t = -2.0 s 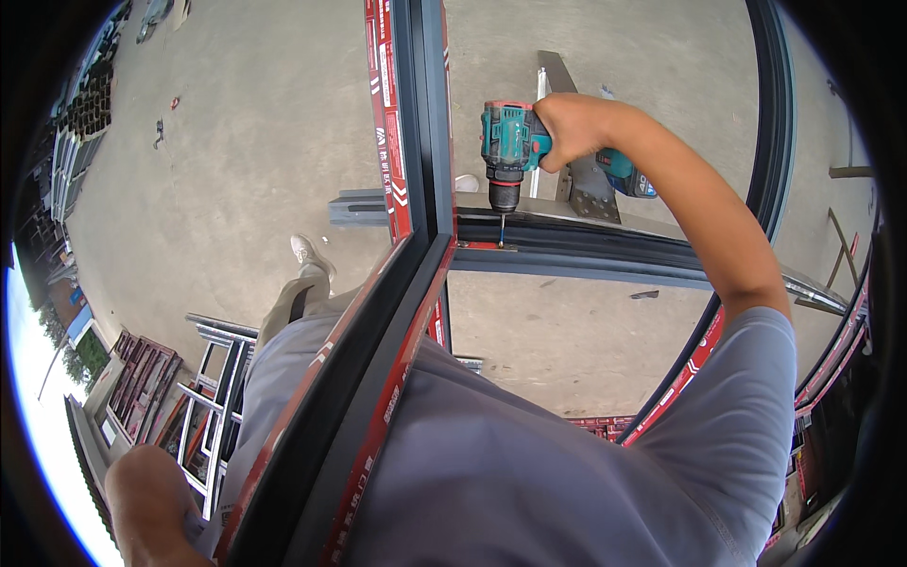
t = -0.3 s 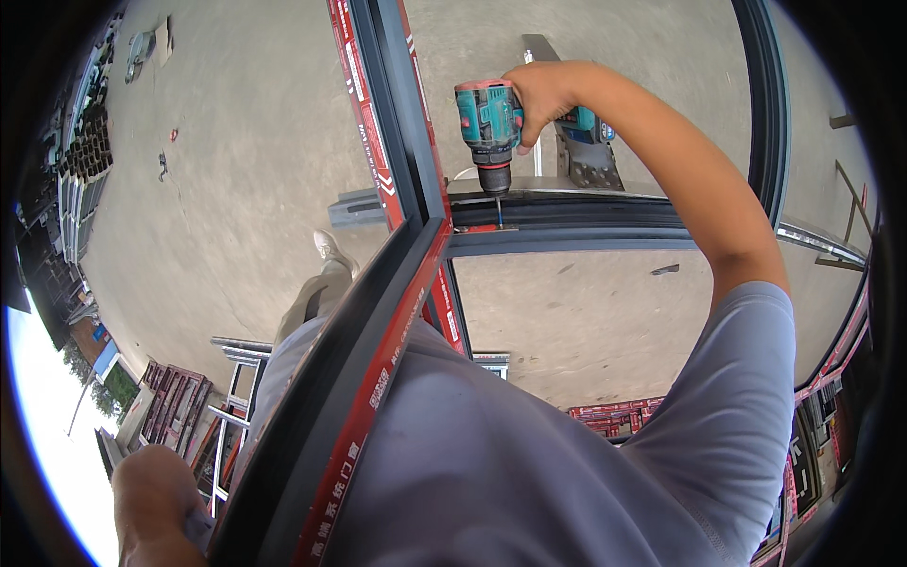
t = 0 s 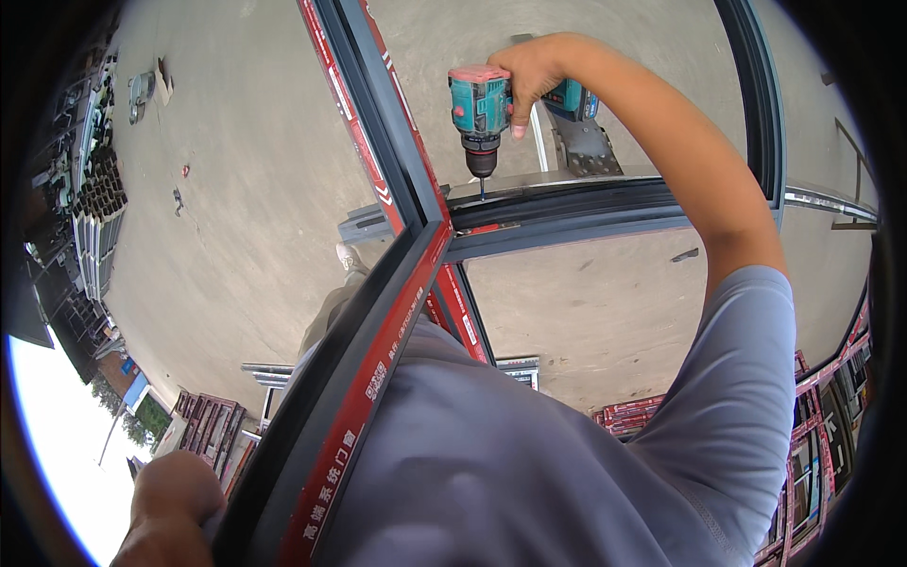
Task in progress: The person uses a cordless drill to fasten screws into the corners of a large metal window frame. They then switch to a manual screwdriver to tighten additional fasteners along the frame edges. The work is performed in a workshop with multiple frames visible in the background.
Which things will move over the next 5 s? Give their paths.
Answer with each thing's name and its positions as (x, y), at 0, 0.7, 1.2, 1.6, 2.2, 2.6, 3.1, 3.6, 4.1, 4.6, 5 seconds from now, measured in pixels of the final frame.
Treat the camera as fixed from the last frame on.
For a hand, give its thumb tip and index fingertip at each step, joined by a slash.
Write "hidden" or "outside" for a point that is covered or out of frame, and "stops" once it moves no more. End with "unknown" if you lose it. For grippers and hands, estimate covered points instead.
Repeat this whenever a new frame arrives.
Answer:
teal cordless drill: (486, 106) (639, 308) (481, 415) (410, 415) (389, 394) (370, 377) (357, 386) (380, 381) (375, 393) (394, 401) (451, 365)
right hand: (525, 138)/(500, 112) (615, 330)/(646, 311) (456, 426)/(481, 414) (386, 420)/(411, 415) (366, 395)/(388, 390) (351, 381)/(372, 375) (343, 388)/(358, 382) (362, 383)/(381, 380) (358, 395)/(378, 395) (365, 397)/(395, 392) (404, 368)/(471, 355)

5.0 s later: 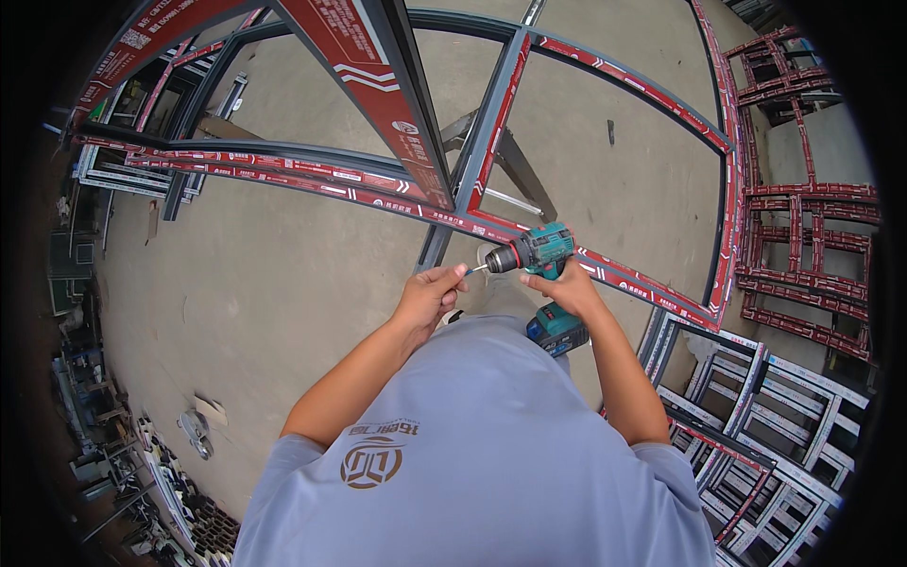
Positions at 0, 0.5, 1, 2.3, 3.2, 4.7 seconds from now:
teal cordless drill: (544, 252) (549, 214) (497, 111) (465, 47) (462, 144) (465, 176)
small brass screw: (465, 274) (468, 237) (441, 157) hidden (436, 173) hidden
left hand: (463, 266)/(465, 281) (423, 236)/(442, 259) (404, 92)/(397, 120) (345, 166)/(344, 186) (406, 209)/(398, 241) (406, 218)/(403, 253)
right hand: (524, 283)/(550, 243) (535, 239)/(544, 226) (503, 133)/(514, 122) (441, 45)/(427, 44) (448, 143)/(441, 143) (456, 172)/(444, 172)

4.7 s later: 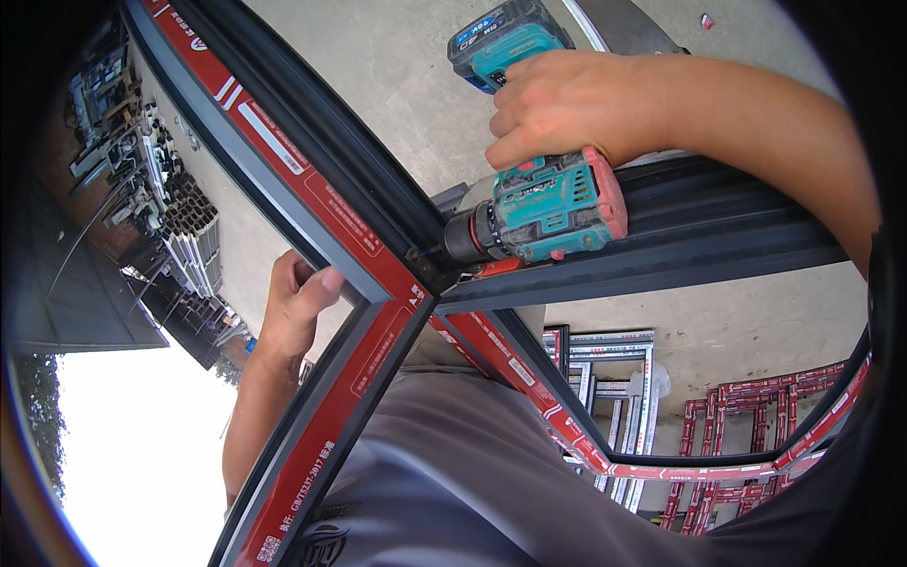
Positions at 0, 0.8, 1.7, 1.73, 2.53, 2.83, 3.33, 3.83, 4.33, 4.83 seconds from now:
teal cordless drill: (550, 206) (547, 201) (546, 201) (546, 201) (565, 181) (644, 189) (578, 533) (407, 424) (272, 370) (175, 286)
left hand: (337, 272)/(342, 257) (336, 271)/(344, 251) (338, 268)/(347, 253) (338, 267)/(347, 253) (365, 262)/(367, 250) (377, 233)/(387, 223) (324, 272)/(370, 274) (328, 280)/(341, 271) (224, 307)/(234, 298) (155, 268)/(163, 267)
right hand: (549, 166)/(522, 151) (549, 160)/(523, 150) (537, 145)/(514, 143) (537, 144)/(515, 142) (549, 121)/(521, 125) (699, 120)/(648, 67) (589, 540)/(614, 542) (406, 436)/(421, 433) (285, 380)/(278, 371) (192, 303)/(184, 292)

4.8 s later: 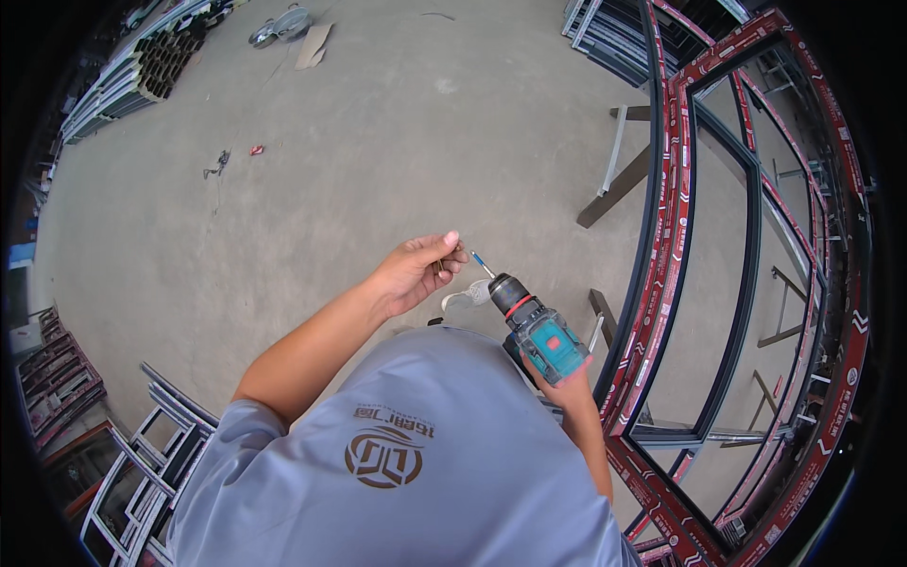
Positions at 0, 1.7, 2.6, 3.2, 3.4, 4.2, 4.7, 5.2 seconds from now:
teal cordless drill: (546, 340) (737, 185) (669, 142) stops
small brass screw: (463, 251) hidden (668, 100) (659, 103) (658, 103) (662, 103) (665, 102) hidden
left hand: (452, 231)/(458, 249) (677, 72)/(667, 71) (665, 78)/(653, 67) stops
right hand: (522, 360)/(529, 346) (715, 183)/(721, 178) (667, 141)/(672, 139) stops

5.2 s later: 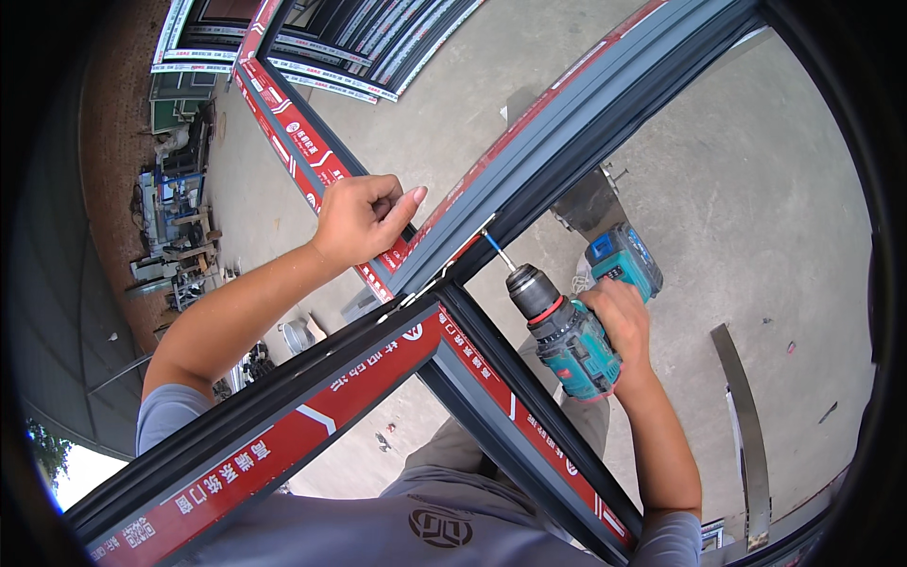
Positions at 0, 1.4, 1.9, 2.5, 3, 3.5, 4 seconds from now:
teal cordless drill: (574, 344) (660, 380) (622, 367) (635, 368) (662, 362) (667, 289) (577, 261)
small brass screw: hidden (430, 173) (461, 190) (465, 206) (462, 187) (479, 333) (446, 315)
left hand: (419, 195)/(390, 215) (424, 145)/(451, 132) (453, 154)/(478, 146) (456, 176)/(481, 138) (464, 178)/(485, 136) (400, 226)/(393, 224) (395, 234)/(389, 230)
right hand: (576, 326)/(580, 300) (623, 358)/(634, 334) (587, 342)/(589, 314) (587, 348)/(598, 309) (614, 348)/(624, 312) (651, 353)/(634, 302) (592, 317)/(564, 270)

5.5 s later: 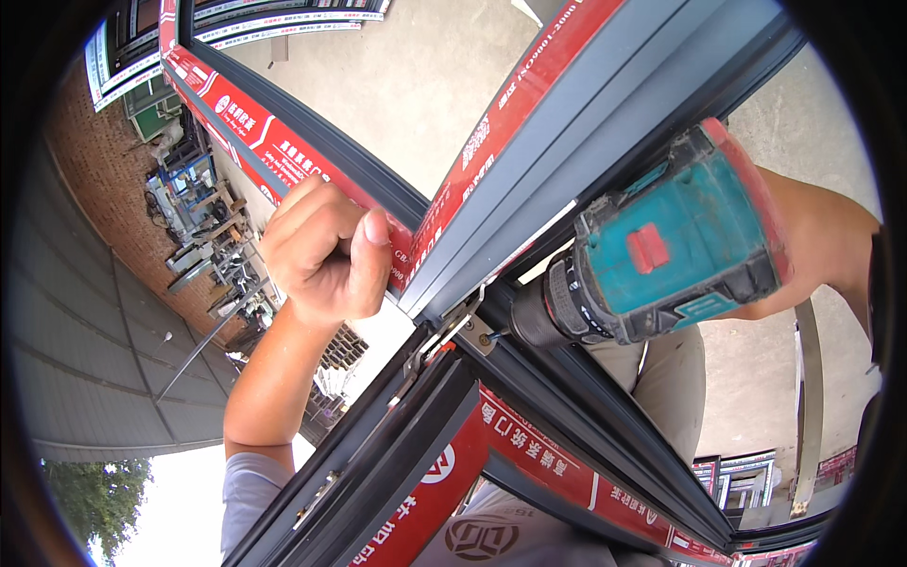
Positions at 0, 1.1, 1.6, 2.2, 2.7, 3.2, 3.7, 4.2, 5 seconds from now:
teal cordless drill: (666, 248) hidden outside (367, 382) (214, 227) (144, 157) (104, 88) (100, 77) hidden
left hand: (380, 202)/(364, 237) (322, 129)/(311, 109) (423, 347)/(430, 336) (356, 355)/(359, 343) (301, 300)/(304, 299) (185, 179)/(190, 176) unknown

